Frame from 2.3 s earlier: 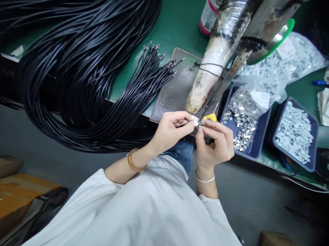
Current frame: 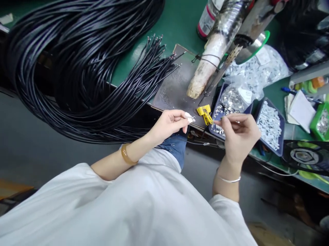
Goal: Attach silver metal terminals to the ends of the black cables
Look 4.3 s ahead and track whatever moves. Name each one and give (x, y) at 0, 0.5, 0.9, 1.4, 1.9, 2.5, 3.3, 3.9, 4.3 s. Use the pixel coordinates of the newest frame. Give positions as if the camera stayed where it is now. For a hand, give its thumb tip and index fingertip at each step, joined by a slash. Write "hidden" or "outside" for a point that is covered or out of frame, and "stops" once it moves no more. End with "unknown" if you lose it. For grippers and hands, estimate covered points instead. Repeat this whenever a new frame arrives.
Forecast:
black cable: (181, 120) (183, 118) (183, 119) (185, 122) (183, 125) (184, 122) (182, 117) (182, 114) (182, 113)
silver metal terminal: (214, 122) (205, 116) (207, 115) (197, 122) (198, 127) (199, 123) (196, 120) (197, 115) (195, 115)
left hand: (196, 122)/(191, 123) (197, 119)/(193, 121) (198, 121)/(194, 122) (202, 126)/(189, 132) (196, 130)/(195, 130) (200, 124)/(195, 127) (196, 121)/(191, 123) (198, 115)/(195, 119) (195, 117)/(195, 117)
right hand: (220, 118)/(223, 121) (207, 122)/(208, 123) (210, 121)/(208, 121) (198, 124)/(199, 122) (200, 124)/(201, 123) (214, 120)/(212, 122) (203, 123)/(207, 125) (196, 123)/(197, 123) (196, 121)/(196, 120)

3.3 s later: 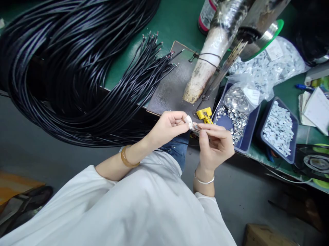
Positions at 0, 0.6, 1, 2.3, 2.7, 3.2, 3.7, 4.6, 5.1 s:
black cable: (180, 123) (180, 119) (180, 118) (180, 116) (181, 112) (181, 115) (179, 115) (181, 112) (181, 117)
silver metal terminal: (195, 126) (195, 121) (194, 120) (194, 116) (195, 113) (195, 115) (195, 115) (196, 112) (196, 117)
left hand: (195, 127)/(189, 129) (197, 122)/(194, 126) (194, 122)/(194, 123) (192, 118)/(193, 122) (195, 114)/(195, 116) (194, 117)/(194, 118) (193, 118)/(192, 121) (194, 113)/(195, 117) (193, 119)/(193, 123)
right hand: (202, 130)/(206, 132) (195, 128)/(195, 130) (195, 126)/(194, 127) (195, 122)/(195, 122) (197, 119)/(197, 118) (195, 122)/(197, 122) (197, 121)/(197, 120) (196, 117)/(197, 117) (197, 120)/(199, 118)

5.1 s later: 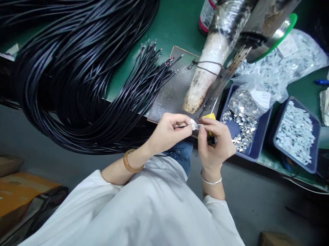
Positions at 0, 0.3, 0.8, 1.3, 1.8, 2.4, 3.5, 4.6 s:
black cable: (181, 126) (180, 131) (179, 135) (179, 129) (181, 126) (180, 128) (181, 127) (178, 155)
silver metal terminal: (197, 126) (196, 131) (200, 129) (197, 127) (198, 122) (197, 126) (199, 124) (192, 155)
left hand: (195, 128)/(195, 132) (196, 133)/(193, 136) (195, 134)/(195, 135) (192, 129)/(193, 132) (196, 125)/(195, 128) (195, 127)/(193, 131) (195, 126)/(195, 130) (186, 160)/(189, 155)
right hand: (200, 129)/(201, 128) (201, 132)/(202, 132) (208, 131)/(207, 131) (215, 134)/(218, 131) (199, 130)/(201, 130) (197, 132)/(199, 134) (198, 130)/(199, 129) unknown

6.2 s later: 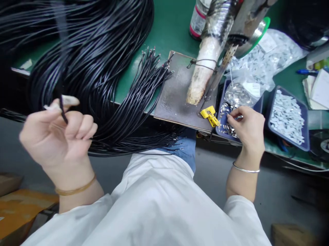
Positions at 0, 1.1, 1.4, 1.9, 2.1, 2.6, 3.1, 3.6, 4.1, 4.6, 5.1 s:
black cable: (63, 113) (187, 129) (187, 130) (188, 134) (185, 131) (183, 124) (184, 120) stops
silver metal terminal: hidden (204, 124) (204, 126) (205, 131) (200, 126) (200, 122) (199, 117) (199, 112) stops
left hand: (71, 103)/(80, 102) (207, 130)/(202, 130) (204, 132)/(202, 132) (202, 134)/(203, 134) (197, 129)/(198, 129) (199, 124)/(197, 124) (200, 119)/(198, 121) (200, 114)/(198, 116) (197, 116)/(196, 120) stops
right hand: (230, 117)/(230, 119) (206, 126)/(204, 127) (205, 128)/(204, 128) (204, 129)/(203, 132) (203, 127)/(203, 127) (205, 127)/(206, 126) (201, 124)/(202, 125) (202, 120)/(203, 120) stops

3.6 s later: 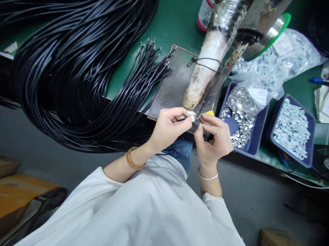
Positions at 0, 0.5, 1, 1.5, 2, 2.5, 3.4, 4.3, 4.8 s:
black cable: (180, 119) (180, 121) (180, 122) (181, 121) (180, 123) (181, 122) (176, 131) (181, 123) (179, 124)
silver metal terminal: (196, 118) (195, 118) (196, 119) (197, 119) (195, 120) (198, 119) (196, 129) (198, 119) (197, 121)
left hand: (197, 120)/(195, 122) (194, 122)/(192, 126) (195, 123)/(193, 124) (194, 123)/(193, 124) (193, 124)/(191, 124) (196, 123)/(195, 124) (192, 132)/(195, 133) (193, 122)/(194, 126) (193, 123)/(194, 126)

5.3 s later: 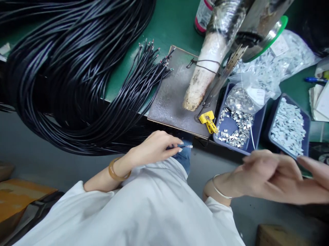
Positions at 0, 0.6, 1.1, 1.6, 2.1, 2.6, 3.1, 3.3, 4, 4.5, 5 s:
black cable: hidden (143, 116) (169, 130) (183, 133) (182, 135) (184, 137) (180, 129) (180, 128) (182, 123) stops
silver metal terminal: hidden hidden hidden (201, 130) (198, 133) (199, 133) (196, 129) (199, 127) (198, 121) stops
thin piece of solder wire: (253, 139) (235, 85) (236, 86) hidden hidden hidden hidden hidden hidden hidden hidden
left hand: (181, 147)/(183, 147) (140, 120)/(143, 119) (167, 134)/(169, 132) (200, 138)/(194, 140) (203, 139)/(189, 152) (196, 136)/(196, 140) (199, 132)/(195, 132) (197, 132)/(194, 133) (196, 124)/(197, 125) (195, 121)/(196, 123) (196, 124)/(194, 123)
right hand: (216, 138)/(218, 135) (228, 123)/(230, 126) (230, 124)/(232, 128) (205, 132)/(204, 132) (199, 135)/(199, 134) (200, 134)/(199, 135) (213, 136)/(212, 132) (208, 135)/(207, 134) (200, 128)/(201, 129) (199, 127)/(200, 126) (199, 126)/(201, 126)

